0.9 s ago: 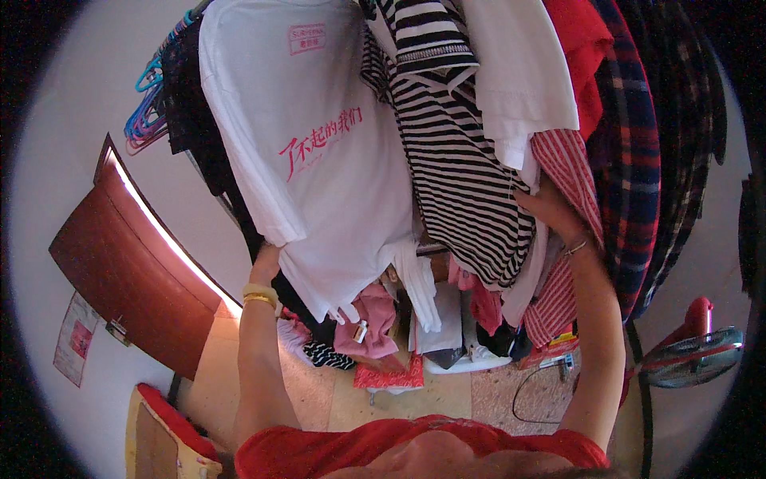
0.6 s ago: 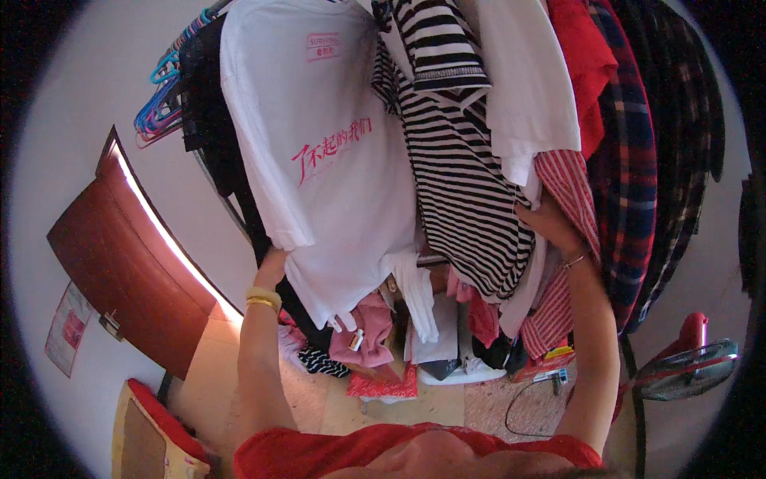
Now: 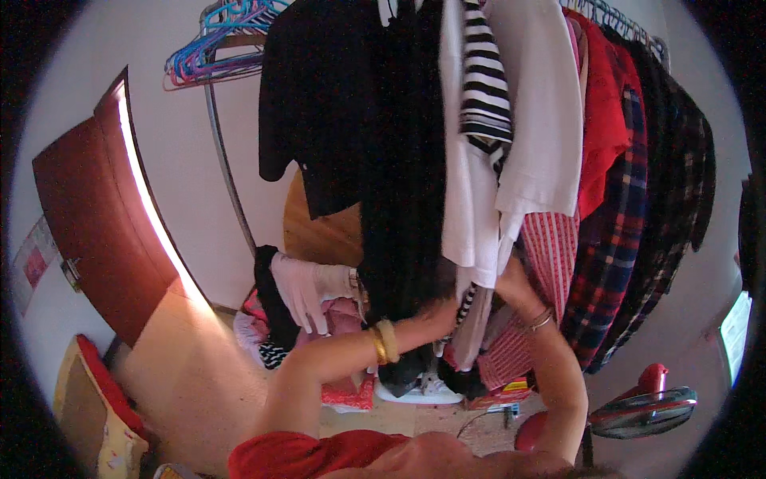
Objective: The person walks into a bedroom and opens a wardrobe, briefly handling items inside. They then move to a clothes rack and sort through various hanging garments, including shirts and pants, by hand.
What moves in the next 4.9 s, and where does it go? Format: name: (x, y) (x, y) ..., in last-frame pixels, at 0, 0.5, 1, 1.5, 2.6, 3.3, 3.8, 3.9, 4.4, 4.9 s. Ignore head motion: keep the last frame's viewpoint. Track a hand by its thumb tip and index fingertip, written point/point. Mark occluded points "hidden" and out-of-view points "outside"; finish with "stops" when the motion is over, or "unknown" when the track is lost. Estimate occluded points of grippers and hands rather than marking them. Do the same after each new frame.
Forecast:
white T-shirt with pink print: (461, 180) (468, 196) (480, 186) (460, 184) (345, 158) (345, 158) (308, 126) (303, 130) (295, 160) (311, 165)
black-and-white striped shirt: (482, 108) (563, 102) (599, 113) (588, 107) (389, 83) (389, 83) (367, 211) (365, 216) (328, 116) (341, 122)
plain white shirt: (539, 132) (606, 130) (637, 145) (627, 133) (454, 130) (421, 180) (343, 108) (332, 103) (365, 117) (363, 132)
black short-sleeved shirt: (311, 108) (339, 111) (307, 136) (302, 135) (309, 64) stops
long black pants: (401, 192) (394, 194) (353, 198) (345, 206) (341, 63) hidden hidden hidden hidden hidden
pink cartoon-print top: hidden hidden hidden hidden (483, 92) (483, 92) (445, 147) (441, 148) (424, 171) (416, 192)
grey garment with dark trim: hidden hidden hidden hidden hidden (505, 226) (502, 187) (505, 192) (504, 201) (493, 212)
red-and-white striped shirt: (545, 263) (542, 300) (549, 319) (531, 315) (502, 200) (573, 210) (580, 222) (581, 227) (576, 230) (568, 237)
left hand: (457, 311)/(457, 295) (407, 271)/(392, 239) (291, 213)/(306, 197) (280, 209)/(312, 202) (478, 284)/(519, 237) (489, 140)/(467, 96) (406, 117)/(408, 120) (407, 142)/(399, 138) (362, 195)/(367, 183) (374, 239)/(371, 218)
right hand: (470, 272)/(478, 239) (546, 245)/(553, 235) (562, 260)/(563, 245) (551, 250)/(553, 240) (366, 289)/(373, 264) (523, 273)/(532, 244) (531, 267)/(544, 244) (531, 269)/(544, 248) (546, 279)/(544, 264) (541, 280)/(539, 267)

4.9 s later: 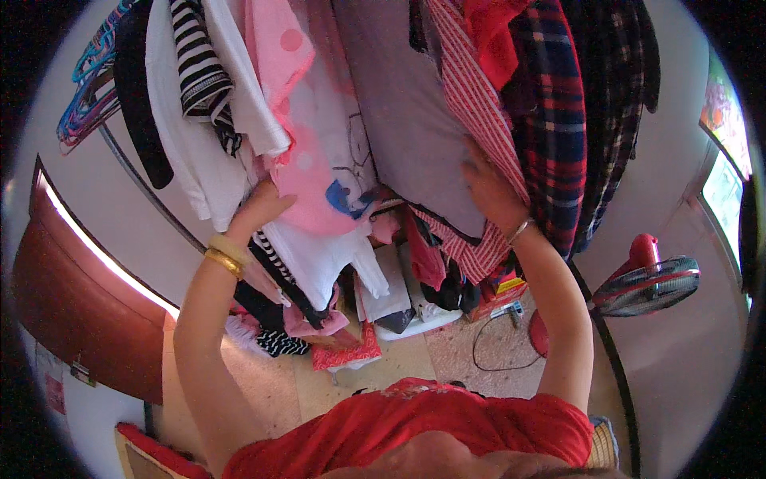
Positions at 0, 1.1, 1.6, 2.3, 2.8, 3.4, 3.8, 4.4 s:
white T-shirt with pink print: (197, 162) (276, 104) stops
black-and-white striped shirt: (213, 108) (231, 25) stops
plain white shirt: (251, 102) (318, 83) (324, 71) (227, 95) (261, 5) stops
pink cartoon-print top: (314, 138) outside (373, 49) (239, 21) outside outside outside hidden
grey garment with dark trim: (407, 126) hidden (421, 101) hidden hidden hidden hidden hidden
red-and-white striped shirt: (485, 126) (404, 119) (505, 159) (312, 108) (469, 155) stops
red short-sleeved shirt: (493, 36) (493, 36) (493, 36) (493, 36) outside outside outside outside
navy-and-red plaid shirt: (553, 132) (553, 132) (553, 132) (549, 118) (529, 123) (400, 149) (447, 175) (403, 183)
red jacket with white panels: hidden (566, 99) (566, 99) (566, 99) (566, 99) (566, 99) (506, 91) (447, 74)
black coat: hidden (592, 105) (592, 105) (592, 105) (592, 105) (583, 103) (562, 92) (542, 106)
left hand: (296, 198)/(288, 179) (378, 154)/(374, 127) (415, 153)/(408, 114) (367, 217)/(356, 202) (509, 82)/(550, 60) (357, 54)/(364, 37) (492, 59)/(511, 39) (399, 68)/(407, 49)
right hand: (479, 178)/(472, 166) (424, 181)/(421, 147) (470, 117)/(474, 78) (533, 105)/(535, 84) (464, 193)/(456, 174) (579, 114)/(586, 95) (457, 171)/(452, 130) (555, 87)/(561, 67)

